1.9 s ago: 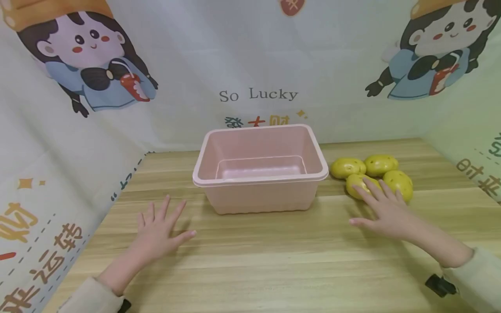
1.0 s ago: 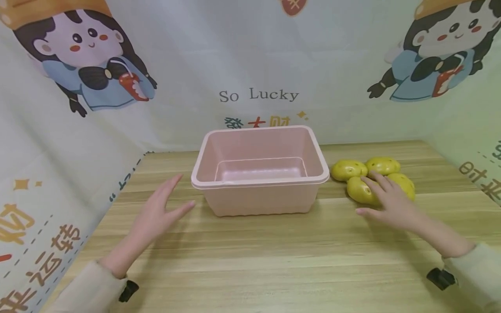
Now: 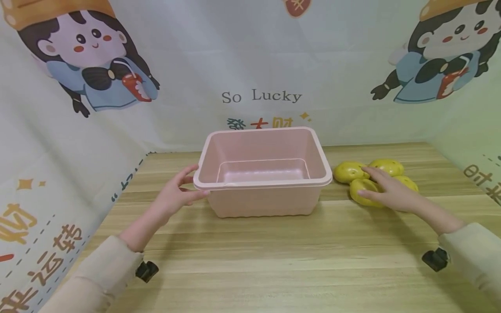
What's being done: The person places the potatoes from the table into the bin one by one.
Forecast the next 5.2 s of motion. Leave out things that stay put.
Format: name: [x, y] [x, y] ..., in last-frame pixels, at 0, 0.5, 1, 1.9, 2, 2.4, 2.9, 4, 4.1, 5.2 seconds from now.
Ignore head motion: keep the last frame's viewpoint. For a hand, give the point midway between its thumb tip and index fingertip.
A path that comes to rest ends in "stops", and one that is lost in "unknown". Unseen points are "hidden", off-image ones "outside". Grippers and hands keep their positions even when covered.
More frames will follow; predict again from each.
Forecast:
yellow potato: [366, 191] [366, 191] [366, 191] [365, 192] [365, 192] [365, 192] [366, 191] [370, 172] [369, 170] [355, 139]
right hand: [346, 178] [345, 183] [347, 187] [351, 189] [351, 189] [353, 190] [353, 188] [353, 169] [353, 167] [340, 139]

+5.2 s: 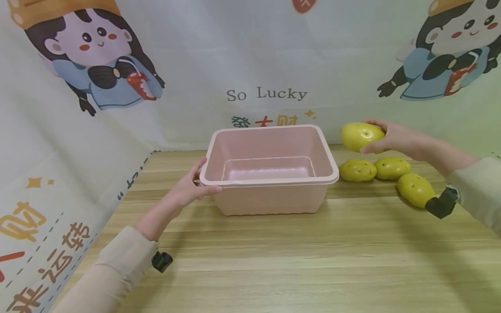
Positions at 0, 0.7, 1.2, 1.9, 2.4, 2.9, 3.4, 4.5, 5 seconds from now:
yellow potato: [362, 136] [336, 119] [315, 118] [287, 116] [273, 123] [270, 134] [244, 179] stops
right hand: [346, 137] [322, 120] [302, 120] [277, 119] [264, 126] [262, 133] [272, 117] [345, 123] [349, 140]

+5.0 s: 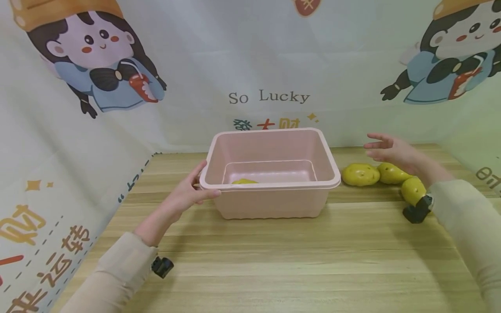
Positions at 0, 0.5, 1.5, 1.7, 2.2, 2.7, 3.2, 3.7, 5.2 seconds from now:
yellow potato: [361, 175] [361, 175] [358, 176] [357, 175] [357, 174] [356, 175] [361, 164] [367, 151] [360, 119]
right hand: [352, 144] [354, 151] [344, 167] [343, 167] [341, 170] [341, 171] [346, 162] [352, 148] [342, 119]

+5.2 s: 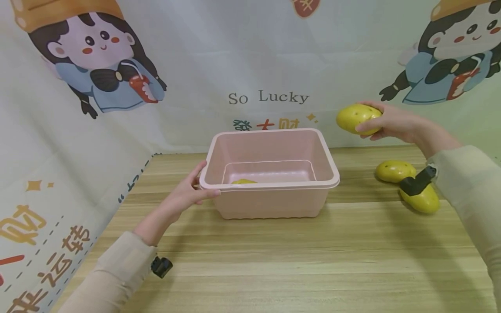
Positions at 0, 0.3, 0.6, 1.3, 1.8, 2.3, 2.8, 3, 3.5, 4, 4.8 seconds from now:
yellow potato: [359, 119] [347, 116] [329, 116] [311, 118] [301, 121] [293, 123] [286, 132] [285, 134] [266, 173] stops
right hand: [341, 120] [330, 118] [315, 118] [296, 120] [288, 122] [280, 124] [275, 130] [275, 132] [280, 125] [317, 116] [372, 127]

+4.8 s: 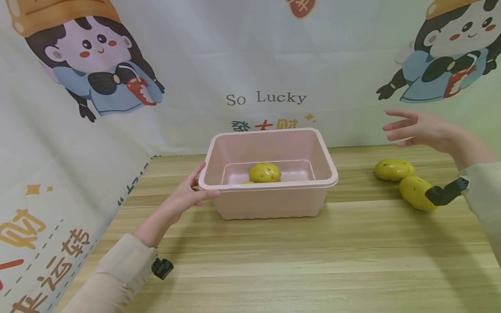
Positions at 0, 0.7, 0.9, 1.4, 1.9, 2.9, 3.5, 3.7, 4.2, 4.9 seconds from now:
yellow potato: [418, 193] [418, 193] [418, 193] [418, 193] [418, 193] [421, 192] [418, 191] [417, 191] [416, 185] [410, 173]
right hand: [370, 126] [388, 144] [393, 150] [399, 164] [400, 174] [394, 184] [390, 184] [391, 183] [391, 177] [383, 167]

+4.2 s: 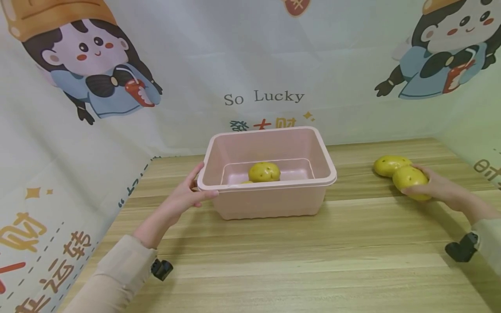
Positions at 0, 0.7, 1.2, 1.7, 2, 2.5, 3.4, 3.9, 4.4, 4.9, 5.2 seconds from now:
yellow potato: [412, 183] [405, 171] [394, 159] [385, 153] [379, 143] [365, 130] [340, 119] [321, 118] [307, 122] [292, 130] [273, 159]
right hand: [391, 175] [382, 165] [373, 157] [366, 150] [360, 142] [346, 131] [322, 120] [305, 119] [291, 122] [277, 129] [274, 128]

